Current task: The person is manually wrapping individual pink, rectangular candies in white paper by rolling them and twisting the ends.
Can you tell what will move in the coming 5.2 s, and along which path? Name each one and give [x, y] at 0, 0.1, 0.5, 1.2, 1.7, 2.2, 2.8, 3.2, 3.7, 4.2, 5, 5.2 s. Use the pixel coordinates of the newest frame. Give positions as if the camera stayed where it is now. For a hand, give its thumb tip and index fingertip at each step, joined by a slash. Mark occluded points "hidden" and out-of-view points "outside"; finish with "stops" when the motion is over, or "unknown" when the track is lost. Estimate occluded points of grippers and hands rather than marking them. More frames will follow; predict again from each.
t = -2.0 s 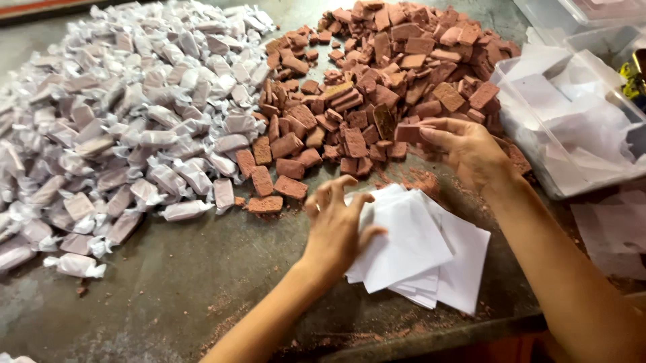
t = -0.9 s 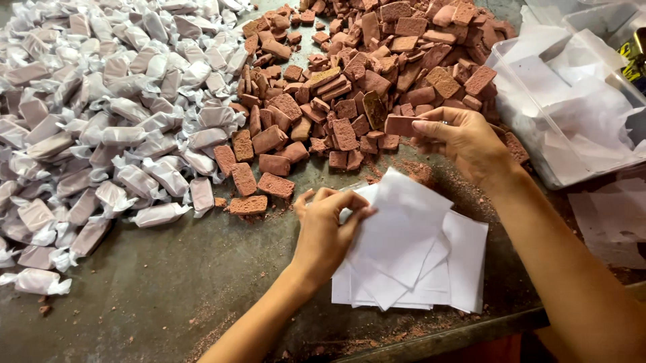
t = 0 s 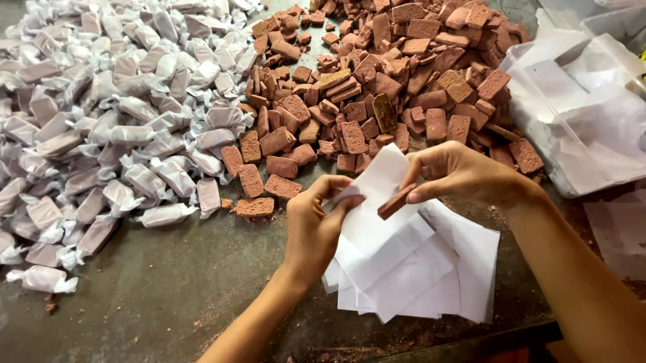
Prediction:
pink rectangular candy: [397, 202] [397, 204] [410, 217] [423, 223] [377, 191] [373, 188] [363, 189] [366, 191] [379, 170] [365, 196] [371, 204] [368, 199]
white wrapping paper sheet: [376, 202] [376, 203] [377, 205] [368, 207] [358, 190] [369, 189] [364, 187] [365, 188] [383, 169] [372, 187] [373, 200] [370, 197]
left hand: [365, 198]/[357, 187] [361, 198]/[355, 196] [348, 191]/[350, 177] [326, 179]/[327, 163] [367, 210]/[347, 160] [351, 197]/[324, 156] [355, 199]/[332, 150] [347, 190]/[337, 158] [336, 198]/[319, 145] [354, 199]/[347, 200] [363, 206]/[364, 202] [369, 211]/[363, 196]
right hand: [398, 213]/[394, 201] [400, 216]/[397, 203] [425, 218]/[417, 215] [432, 221]/[428, 219] [390, 198]/[387, 188] [408, 164]/[394, 152] [378, 185]/[380, 188] [383, 185]/[379, 183] [397, 174]/[388, 169] [379, 204]/[374, 144] [386, 203]/[385, 201] [388, 201]/[384, 190]

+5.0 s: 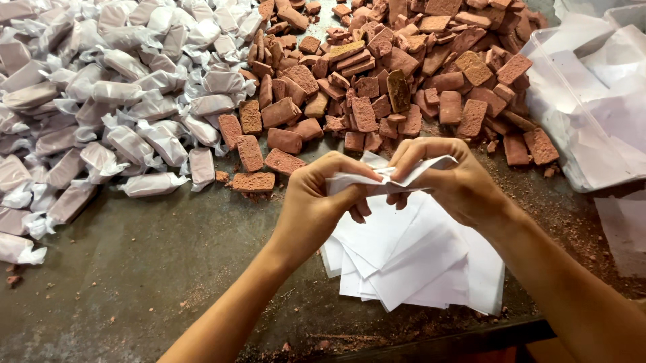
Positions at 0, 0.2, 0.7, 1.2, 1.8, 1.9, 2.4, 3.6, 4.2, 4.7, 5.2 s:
pink rectangular candy: [384, 184] [382, 177] [389, 166] [350, 53] hidden hidden hidden hidden hidden hidden hidden
white wrapping paper sheet: [386, 179] [384, 175] [389, 166] [350, 53] hidden hidden hidden hidden hidden hidden hidden
pink rectangular candy: hidden hidden hidden hidden [442, 111] [444, 98] [390, 187] [395, 159] [399, 157] [394, 166] [395, 174]
white wrapping paper sheet: hidden hidden hidden hidden [373, 187] [370, 174] [371, 183] [390, 160] [394, 153] [390, 160] [387, 170]
left hand: [376, 185]/[377, 180] [382, 190]/[377, 174] [371, 179]/[370, 182] [310, 149]/[301, 115] [332, 181]/[330, 176] [334, 172]/[336, 170] [382, 210]/[366, 159] [350, 164]/[338, 137] [346, 166]/[313, 120] [365, 179]/[336, 144] [386, 195]/[338, 161]
right hand: [399, 184]/[398, 181] [404, 181]/[398, 170] [413, 145]/[406, 146] [433, 119]/[434, 126] [454, 125]/[461, 99] [462, 123]/[463, 90] [398, 193]/[383, 174] [413, 155]/[409, 140] [416, 151]/[412, 132] [412, 160]/[402, 137] [413, 163]/[400, 155]

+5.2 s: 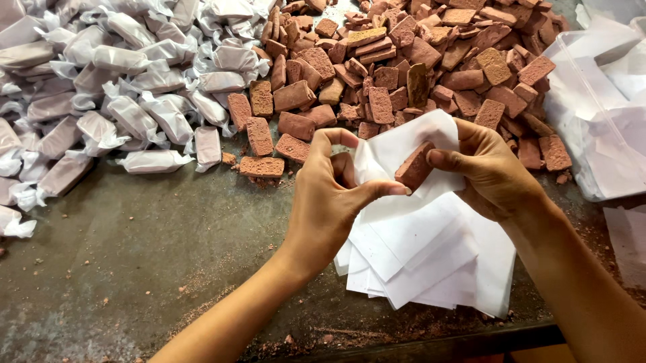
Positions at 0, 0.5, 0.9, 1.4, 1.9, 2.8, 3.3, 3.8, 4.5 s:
pink rectangular candy: [415, 167] [420, 166] [421, 157] [420, 145] [418, 147] [388, 157] [387, 157] [390, 161] [395, 168]
white wrapping paper sheet: [407, 163] [409, 161] [407, 156] [414, 145] [412, 145] [380, 167] [382, 157] [390, 157] [403, 161]
white wrapping paper sheet: hidden hidden hidden hidden hidden [413, 127] [503, 135] [491, 138] [491, 138]
left hand: [408, 188]/[358, 149] [406, 187]/[358, 169] [386, 167]/[360, 150] [373, 159]/[363, 162] [375, 157]/[365, 161] [376, 165]/[368, 152] [377, 164]/[361, 140] [388, 166]/[377, 145] [395, 186]/[393, 164]
right hand: [435, 157]/[419, 149] [439, 156]/[421, 139] [440, 151]/[427, 148] [439, 143]/[438, 122] [438, 145]/[438, 124] [447, 131]/[444, 133] [441, 117]/[448, 110] [413, 157]/[416, 147] [420, 166]/[405, 162]

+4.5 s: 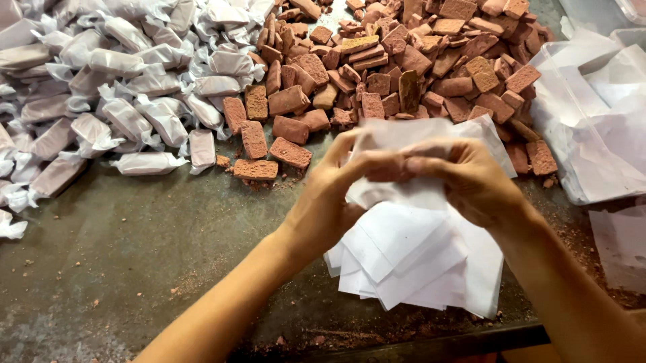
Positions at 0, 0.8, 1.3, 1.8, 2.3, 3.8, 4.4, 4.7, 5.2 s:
pink rectangular candy: [390, 169] [407, 152] [394, 163] [401, 157] hidden hidden hidden hidden hidden
white wrapping paper sheet: [398, 163] [405, 135] [396, 161] [401, 157] hidden hidden hidden hidden hidden
white wrapping paper sheet: [485, 144] [485, 144] [485, 144] [485, 144] [455, 153] [378, 139] [399, 157] [409, 149] [395, 153]
pink rectangular candy: hidden hidden hidden hidden hidden [392, 150] [397, 164] [412, 151] [389, 166]
left hand: [390, 188]/[388, 166] [347, 138]/[314, 95] [390, 180]/[386, 163] [381, 162]/[373, 181] [316, 115]/[298, 72] [378, 159]/[377, 148] [385, 166]/[387, 153] [347, 141]/[353, 130] [385, 164]/[360, 175]
right hand: [414, 168]/[400, 164] [424, 152]/[446, 84] [426, 169]/[418, 155] [440, 146]/[442, 148] [469, 121]/[481, 117] [400, 169]/[402, 161] [424, 170]/[415, 155] [432, 157]/[429, 152] [432, 170]/[420, 111]

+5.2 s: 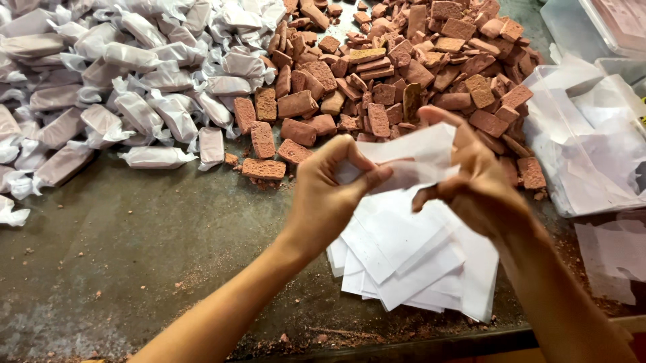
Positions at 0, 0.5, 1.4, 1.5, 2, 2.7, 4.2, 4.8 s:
white wrapping paper sheet: [404, 161] [403, 172] [415, 173] [426, 178] hidden hidden hidden hidden
pink rectangular candy: [396, 173] [404, 174] [418, 172] [429, 178] hidden hidden hidden hidden
pink rectangular candy: hidden hidden hidden hidden hidden [383, 115] [400, 179] [390, 187]
white wrapping paper sheet: [394, 230] [394, 230] [394, 230] [394, 230] [394, 230] [394, 230] [390, 176] [395, 180]
left hand: [392, 172]/[369, 180] [404, 188]/[393, 176] [417, 189]/[408, 190] [411, 184]/[406, 193] [245, 63]/[228, 29] [327, 126]/[326, 118] [350, 161]/[351, 167] [379, 192]/[367, 140]
right hand: [437, 178]/[425, 124] [435, 176]/[438, 169] [447, 161]/[474, 161] [462, 166]/[494, 167] [377, 146]/[371, 150] [403, 137]/[396, 120] [421, 184]/[421, 177] [403, 189]/[406, 154]

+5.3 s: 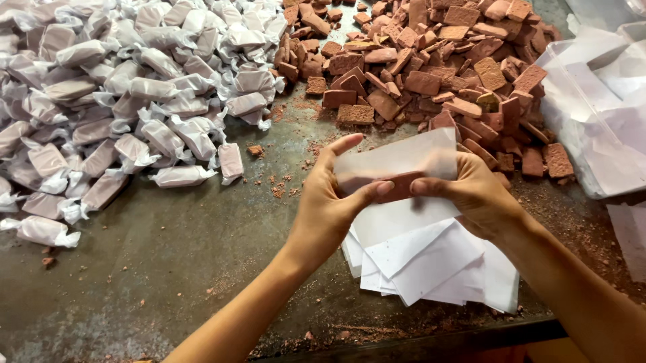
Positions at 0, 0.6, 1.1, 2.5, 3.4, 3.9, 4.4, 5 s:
pink rectangular candy: [398, 188] [416, 164] [400, 186] [420, 202] hidden hidden hidden hidden
white wrapping paper sheet: [399, 182] [415, 165] [404, 173] [422, 198] hidden hidden hidden hidden
pink rectangular candy: hidden hidden hidden [459, 150] [448, 133] [435, 144] [439, 142] [425, 144]
white wrapping paper sheet: [406, 242] [406, 242] [406, 242] [406, 242] [399, 213] [373, 233] [385, 233] [385, 213]
left hand: [384, 190]/[355, 139] [345, 169]/[344, 119] [388, 184]/[367, 185] [406, 223]/[402, 213] [363, 197]/[358, 196] [375, 202]/[363, 191] [378, 207]/[364, 169] [374, 193]/[378, 172]
right hand: [416, 185]/[417, 174] [434, 166]/[422, 165] [414, 197]/[408, 138] [417, 183]/[425, 174] [462, 132]/[457, 127] [453, 146]/[452, 135] [455, 141]/[458, 136] [446, 153]/[433, 142]

